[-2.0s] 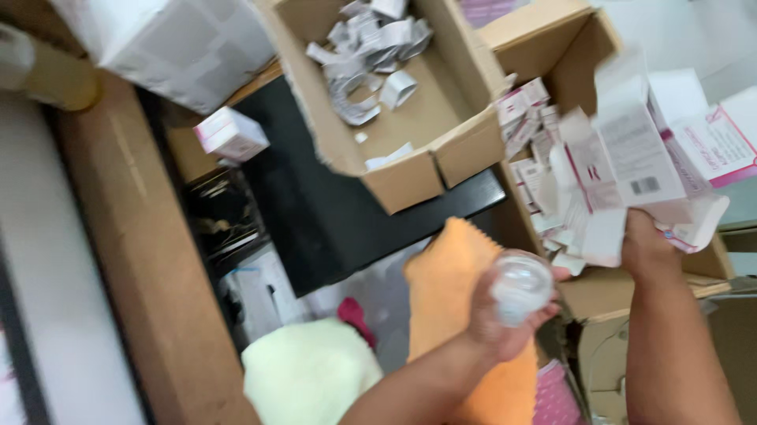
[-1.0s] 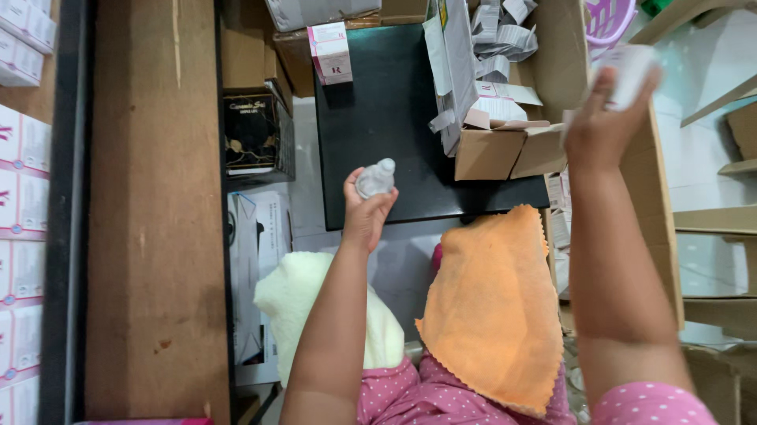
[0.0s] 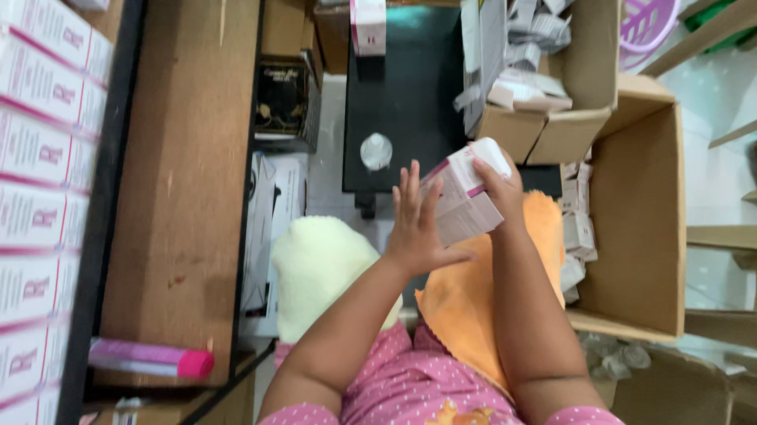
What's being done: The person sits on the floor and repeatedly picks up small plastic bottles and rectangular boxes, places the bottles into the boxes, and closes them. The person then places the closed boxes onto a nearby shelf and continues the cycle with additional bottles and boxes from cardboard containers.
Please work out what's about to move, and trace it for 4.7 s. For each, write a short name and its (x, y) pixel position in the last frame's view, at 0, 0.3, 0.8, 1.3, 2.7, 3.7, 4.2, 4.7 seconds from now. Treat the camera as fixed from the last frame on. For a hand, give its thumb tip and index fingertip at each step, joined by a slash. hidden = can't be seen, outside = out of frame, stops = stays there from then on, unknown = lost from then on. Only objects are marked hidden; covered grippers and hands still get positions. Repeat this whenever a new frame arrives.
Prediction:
white and pink medicine carton: (464, 191) (446, 212) (413, 220) (393, 217) (401, 224) (403, 220) (412, 207) (415, 195)
left hand: (473, 257)/(433, 184) (455, 258)/(418, 193) (401, 220)/(393, 195) (371, 197)/(379, 178) (385, 197)/(407, 205) (388, 195)/(410, 214) (423, 236)/(383, 185) (415, 222)/(391, 189)
right hand: (479, 163)/(476, 148) (468, 209)/(462, 167) (433, 199)/(435, 168) (420, 258)/(423, 175) (400, 255)/(392, 230) (399, 243)/(391, 226) (433, 209)/(441, 204) (407, 226)/(429, 184)

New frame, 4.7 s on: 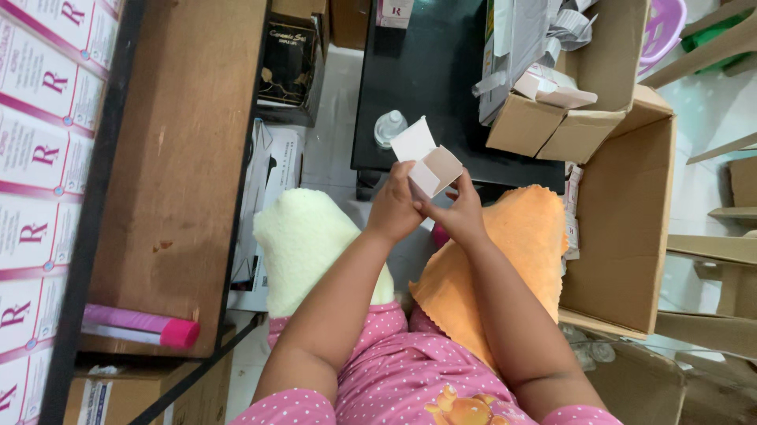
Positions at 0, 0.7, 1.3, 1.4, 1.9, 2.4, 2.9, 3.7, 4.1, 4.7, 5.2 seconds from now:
clear plastic bottle: (389, 128) (389, 128) (389, 128) (389, 128) (374, 128) (422, 200) (434, 214) (431, 198) (436, 201) (451, 195) (507, 178)
white and pink medicine carton: (432, 171) (450, 131) stops
white bottle label: hidden hidden hidden hidden (636, 76) (474, 184) (452, 200) (411, 200) (431, 211) (442, 198) (493, 179)
left hand: (428, 199)/(410, 161) (420, 173)/(378, 138) (411, 163)/(376, 127) (410, 160)/(380, 124) (392, 135)/(359, 126) (433, 219)/(406, 184) (436, 234)/(424, 200) (416, 214)/(387, 190) (440, 226)/(412, 181) (438, 212)/(443, 183) (445, 186)/(460, 153)
right hand: (419, 203)/(446, 162) (498, 131)/(565, 109) (530, 46)/(528, 47) (541, 37)/(540, 35) (662, 87)/(687, 74) (491, 189)/(502, 201) (462, 220)/(452, 189) (433, 212)/(431, 187) (443, 209)/(430, 187) (442, 205)/(440, 188) (501, 189)/(507, 170)

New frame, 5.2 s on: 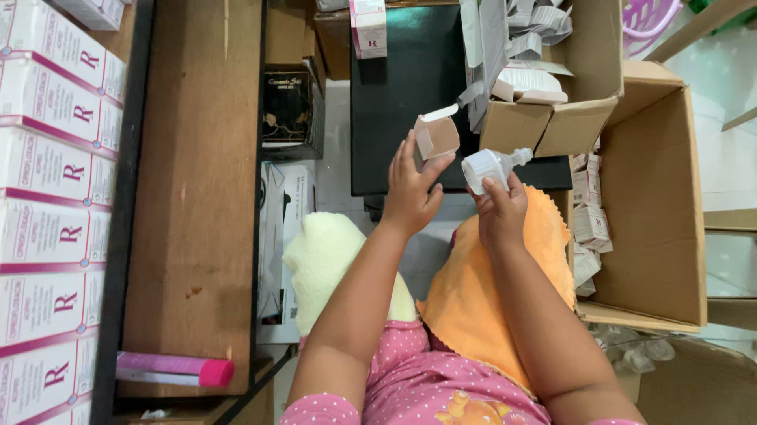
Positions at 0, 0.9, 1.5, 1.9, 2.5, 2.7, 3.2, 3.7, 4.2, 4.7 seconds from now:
clear plastic bottle: (491, 169) (444, 126) (443, 128) (446, 131) (434, 136) (431, 138) hidden hidden hidden hidden
white and pink medicine carton: (436, 137) (437, 138) (437, 139) (438, 141) (432, 139) (432, 136) (431, 137) (428, 139) (424, 138) (393, 88)
white bottle label: (481, 172) (439, 134) (439, 135) (442, 138) hidden hidden hidden hidden hidden hidden
left hand: (438, 187)/(445, 154) (440, 188)/(420, 147) (440, 188)/(419, 147) (437, 191)/(419, 147) (421, 178)/(405, 139) (420, 176)/(403, 139) (426, 183)/(433, 157) (428, 182)/(425, 156) (416, 176)/(408, 155) (398, 159)/(379, 143)
right hand: (490, 180)/(494, 162) (438, 147)/(456, 109) (435, 149)/(458, 116) (436, 151)/(462, 122) (426, 163)/(422, 135) (415, 162)/(416, 145) (448, 145)/(455, 130) (438, 145)/(444, 134) (433, 155)/(437, 141) (395, 106)/(400, 87)

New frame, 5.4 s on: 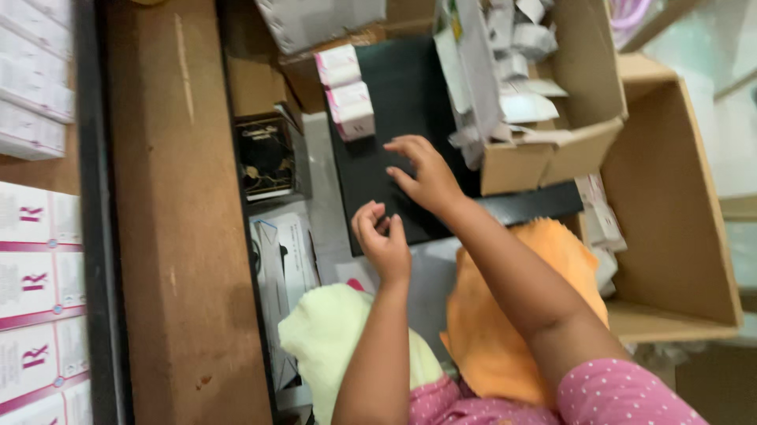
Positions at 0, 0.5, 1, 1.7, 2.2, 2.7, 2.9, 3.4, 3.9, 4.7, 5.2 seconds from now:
orange cloth: (520, 313) (509, 330) (500, 303) (507, 301) (514, 309) stops
clear plastic bottle: hidden hidden hidden hidden hidden hidden hidden hidden (637, 357) (375, 212) (372, 205)
white and pink medicine carton: hidden hidden hidden hidden hidden hidden hidden hidden hidden (485, 116) (470, 120)
left hand: (397, 219)/(379, 208) (419, 244)/(416, 236) (414, 247)/(413, 238) (408, 246)/(406, 239) (397, 260)/(395, 255) (415, 291)/(415, 287) (422, 293)/(417, 282) (452, 287)/(449, 269) (448, 270)/(441, 250) (396, 212)/(367, 197) (390, 207)/(339, 192)
right hand: (390, 173)/(388, 146) (558, 248)/(559, 240) (568, 289)/(573, 287) (581, 360)/(585, 343) (633, 336)/(627, 329) (584, 348)/(584, 344) (537, 343)/(538, 341) (533, 334)/(535, 335) (636, 370)/(633, 361) (530, 88)/(534, 85) (503, 105)/(500, 113)

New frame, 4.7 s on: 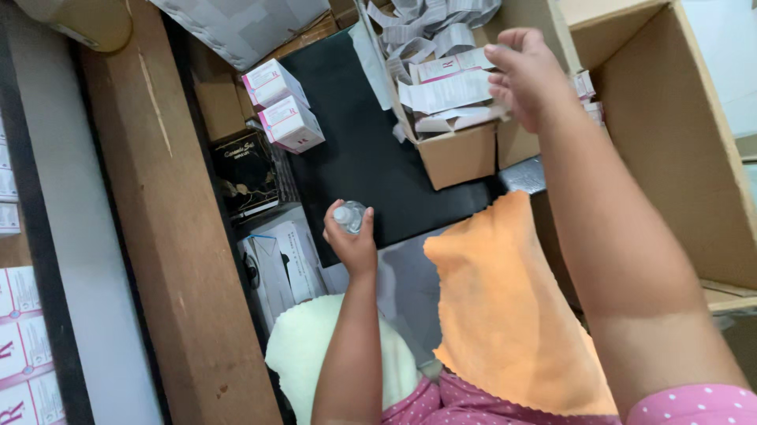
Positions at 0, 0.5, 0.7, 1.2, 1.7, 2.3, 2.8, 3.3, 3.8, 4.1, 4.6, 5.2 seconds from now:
white and pink medicine carton: (447, 91) (448, 89) (450, 76) (344, 141) (306, 307) (332, 296) (321, 295) (325, 301) (324, 303) (332, 284) (388, 204) (384, 199)
left hand: (373, 211)/(341, 201) (367, 207)/(315, 201) (352, 211)/(300, 210) (312, 253)/(323, 220) (251, 339)/(306, 275) (300, 316)/(334, 270) (301, 313)/(328, 271) (305, 341)/(323, 270) (311, 345)/(327, 271) (364, 310)/(312, 278) (386, 272)/(326, 256) (371, 245)/(334, 230)
right hand: (487, 49)/(498, 40) (480, 65)/(481, 73) (488, 48)/(484, 56) (373, 254)/(368, 210) (362, 385)/(333, 356) (353, 351)/(337, 355) (354, 401)/(329, 359) (355, 358)/(344, 351) (358, 338)/(354, 336) (373, 306)/(362, 285) (395, 234)/(404, 178) (448, 155)/(449, 148)

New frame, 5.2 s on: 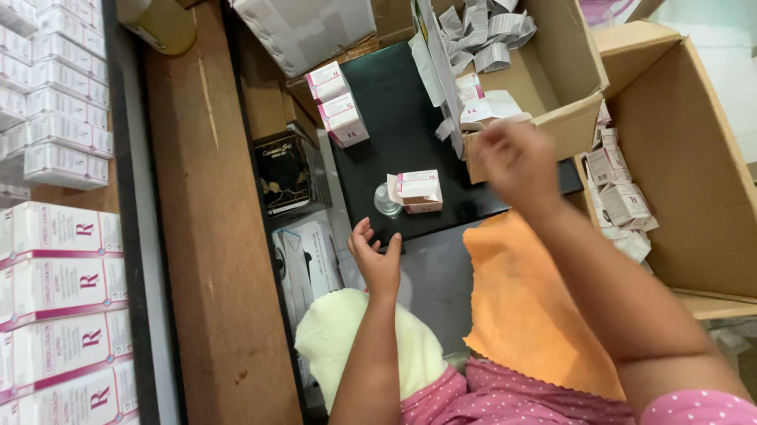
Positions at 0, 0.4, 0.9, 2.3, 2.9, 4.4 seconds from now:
clear plastic bottle: (387, 199) (387, 199) (378, 211) (394, 275) (411, 260) (417, 276)
left hand: (397, 235)/(366, 218) (395, 216)/(354, 193) (393, 216)/(365, 202) (419, 283)/(378, 261) (396, 291)/(376, 263) (381, 251)/(382, 229)
right hand: (484, 147)/(485, 141) (443, 90)/(444, 87) unknown

